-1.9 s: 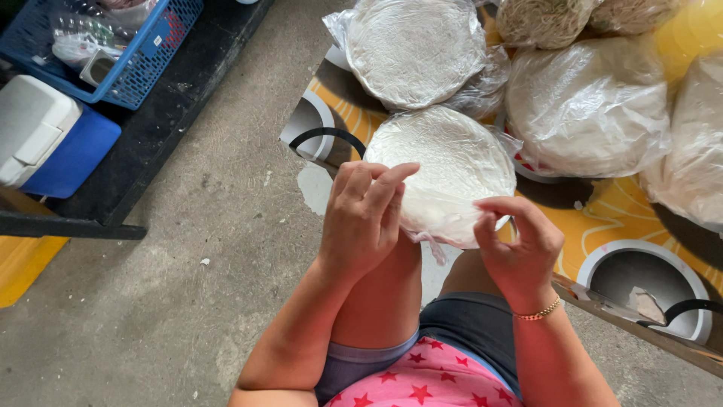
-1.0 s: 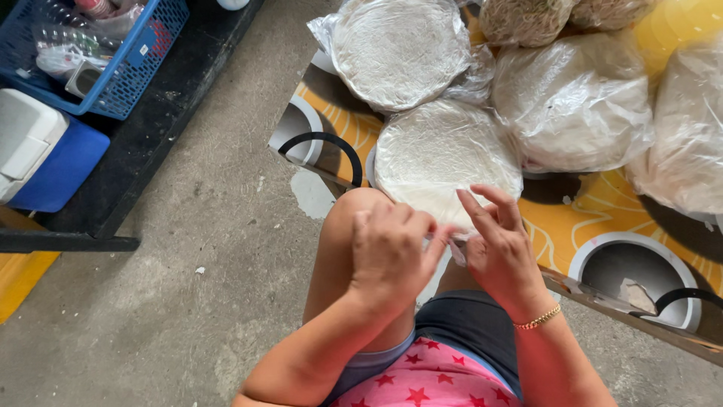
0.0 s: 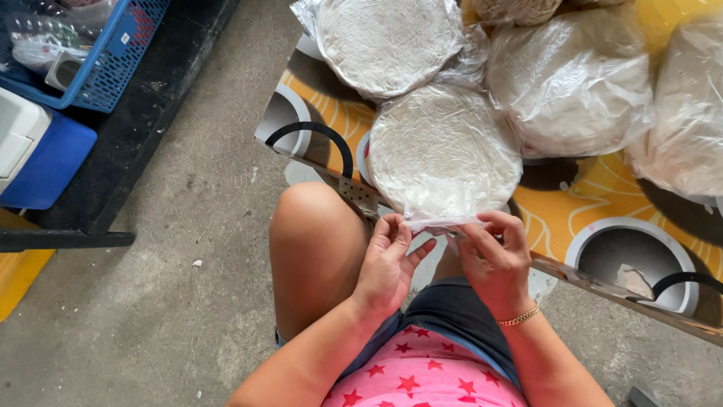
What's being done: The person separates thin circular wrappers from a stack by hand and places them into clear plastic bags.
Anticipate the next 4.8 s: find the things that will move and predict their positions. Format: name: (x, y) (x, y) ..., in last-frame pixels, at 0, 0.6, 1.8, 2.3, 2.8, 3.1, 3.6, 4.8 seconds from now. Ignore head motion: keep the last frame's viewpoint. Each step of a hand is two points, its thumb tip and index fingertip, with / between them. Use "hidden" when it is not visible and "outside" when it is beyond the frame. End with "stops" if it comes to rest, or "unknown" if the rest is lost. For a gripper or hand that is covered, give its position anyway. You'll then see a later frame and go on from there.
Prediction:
thick stack of round wrappers: (444, 154) (449, 161) (487, 192) (544, 209) (628, 191) (552, 186) (690, 136) (449, 163)
clear plastic bag: (444, 161) (450, 172) (492, 201) (519, 213) (418, 173) (389, 174) (384, 166) hidden
small green strip: hidden hidden hidden (503, 209) (627, 187) (555, 185) outside (446, 156)
left hand: (404, 225)/(406, 225) (400, 232)/(398, 211) (460, 203)/(471, 185) (442, 125)/(450, 114) (297, 155)/(314, 137) (326, 145)/(339, 131) (374, 163)/(355, 163) (393, 147)/(394, 130)
right hand: (470, 236)/(463, 224) (503, 217)/(503, 210) (494, 227)/(496, 203) (608, 242)/(601, 215) (708, 230)/(696, 198) (646, 205)/(634, 174) outside (444, 164)/(450, 148)

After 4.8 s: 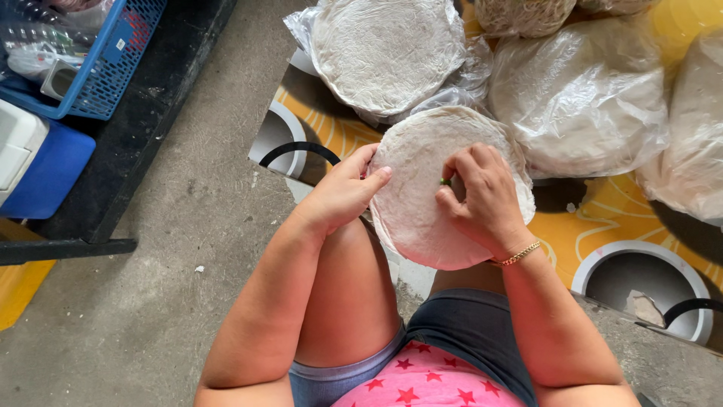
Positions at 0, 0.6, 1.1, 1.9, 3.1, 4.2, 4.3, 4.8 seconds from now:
thick stack of round wrappers: (450, 187) (452, 189) (450, 189) (461, 197) (459, 198) (440, 199) stops
small green strip: (446, 181) (452, 195) (450, 226) (454, 245) (450, 256) (435, 300) (424, 316) hidden
left hand: (390, 170)/(391, 150) (393, 195)/(388, 151) (380, 169)/(392, 159) (391, 160)/(395, 158) (397, 169)/(403, 155) (389, 167)/(396, 165) (384, 166)/(392, 163) (369, 215)/(387, 195)
right hand: (444, 189)/(450, 173) (460, 210)/(462, 191) (452, 238)/(458, 228) (436, 289)/(460, 246) (443, 265)/(451, 251) (446, 291)/(465, 282) (444, 291)/(463, 286) (434, 268)/(442, 235)

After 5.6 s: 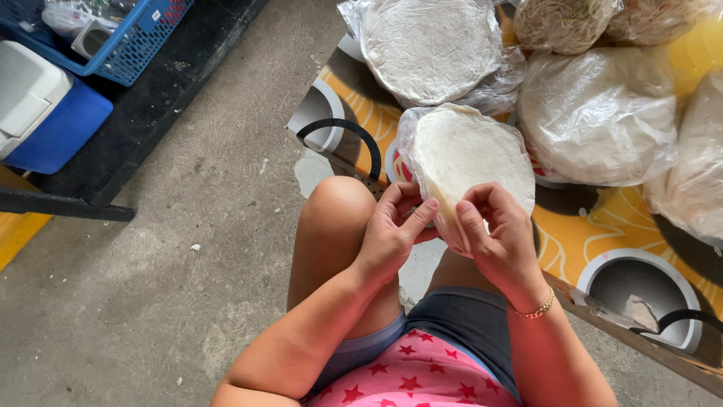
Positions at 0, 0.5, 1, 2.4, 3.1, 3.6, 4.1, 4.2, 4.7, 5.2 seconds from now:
thick stack of round wrappers: (471, 175) (468, 179) (474, 179) (484, 187) (490, 193) (493, 187) (516, 199) (515, 196) (512, 171) (515, 149)
left hand: (429, 204)/(428, 192) (431, 214)/(414, 168) (435, 207)/(421, 164) (460, 215)/(440, 185) (449, 211)/(431, 182) (432, 193)/(416, 162) (427, 226)/(394, 183) (423, 223)/(394, 186) (421, 219)/(399, 186) (403, 174)/(403, 160)
right hand: (460, 207)/(463, 209) (442, 221)/(451, 198) (462, 211)/(462, 207) (467, 227)/(474, 196) (543, 196)/(548, 165) (538, 193)/(541, 173) (445, 242)/(448, 217) (448, 242)/(449, 219) (450, 236)/(450, 211) (455, 216)/(452, 185)

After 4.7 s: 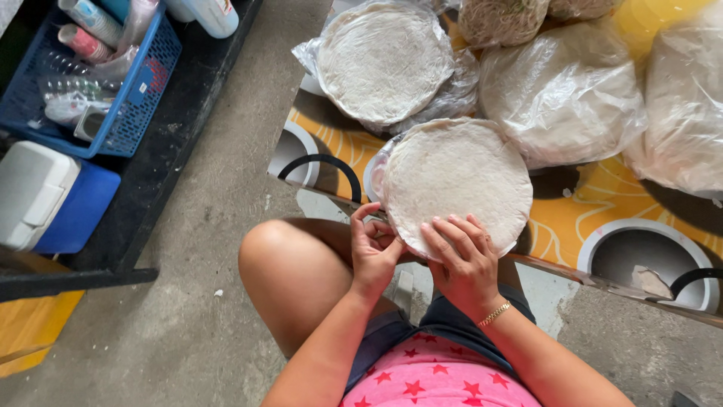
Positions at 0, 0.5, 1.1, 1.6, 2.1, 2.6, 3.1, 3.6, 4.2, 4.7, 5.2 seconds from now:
thick stack of round wrappers: (456, 188) (446, 183) (442, 170) (431, 164) (423, 175) (435, 179) (439, 183) (423, 184) stops
small green strip: hidden (352, 220) (352, 201) hidden hidden hidden hidden hidden hidden hidden hidden
thin stack of round wrappers: hidden hidden hidden hidden (466, 166) (533, 156) (666, 223) (452, 191) (479, 201) (482, 217) (481, 222)
left hand: (404, 235)/(378, 207) (374, 198)/(371, 185) (395, 112)/(391, 96) (392, 114)/(389, 105) (456, 193)/(431, 152) (472, 223)/(432, 161) (468, 212)/(439, 164) (375, 204)/(400, 201) (421, 242)/(443, 231) (457, 258)/(442, 224) (462, 249)/(455, 215)
right hand: (431, 249)/(423, 226) (430, 229)/(419, 202) (423, 234)/(411, 204) (423, 229)/(409, 200) (493, 189)/(479, 184) (574, 198)/(569, 177) (626, 254)/(646, 207) (491, 250)/(470, 241) (446, 248)/(457, 229) (474, 252)/(468, 251) (502, 242)/(498, 231)

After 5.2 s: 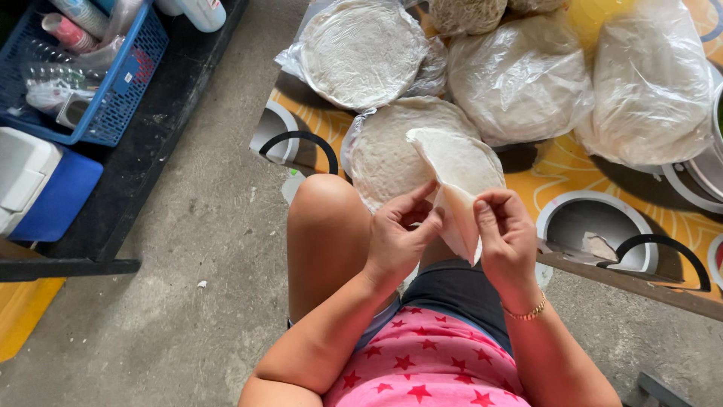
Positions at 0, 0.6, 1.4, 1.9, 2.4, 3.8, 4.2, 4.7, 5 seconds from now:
thin stack of round wrappers: (461, 187) (462, 179) (474, 180) (575, 183) hidden (449, 184) (452, 187) stops
single thin round wrapper: hidden (433, 223) (434, 191) (428, 168) (410, 157) stops
left hand: (442, 212)/(436, 181) (446, 200)/(426, 161) (428, 144)/(419, 150) (388, 123)/(380, 132) (385, 138)/(377, 121) (401, 226)/(400, 209) (406, 228)/(409, 220) (407, 231)/(412, 226) (413, 232)/(406, 212)
right hand: (480, 205)/(477, 195) (455, 194)/(454, 180) (490, 180)/(494, 167) (653, 189)/(663, 184) unknown

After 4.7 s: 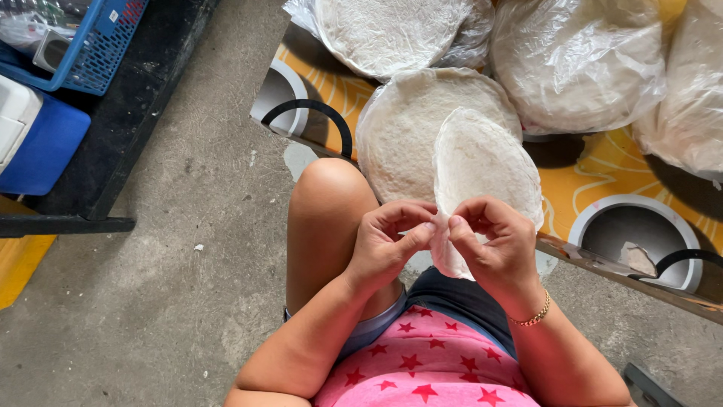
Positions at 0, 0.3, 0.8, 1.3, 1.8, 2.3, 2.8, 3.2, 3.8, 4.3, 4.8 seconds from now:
thin stack of round wrappers: (486, 184) (483, 188) (489, 189) (487, 189) (488, 194) (490, 197) (492, 197) (495, 200) (460, 159) (450, 164) (442, 169)
left hand: (428, 229)/(433, 224) (434, 231)/(428, 208) (432, 228)/(434, 212) (435, 232)/(432, 197) (433, 224)/(439, 199) (435, 221)/(434, 190) (431, 215)/(433, 176) (436, 207)/(445, 179) (409, 200)/(402, 169) (398, 201)/(378, 147) (388, 173)/(388, 128)
right hand: (454, 221)/(454, 220) (450, 224)/(451, 224) (432, 243)/(451, 235) (449, 229)/(465, 212) (447, 222)/(453, 208) (455, 216)/(458, 205) (469, 205)/(470, 199) (453, 217)/(454, 192) (445, 205)/(436, 177) (468, 180)/(446, 156) (465, 159)/(446, 144)

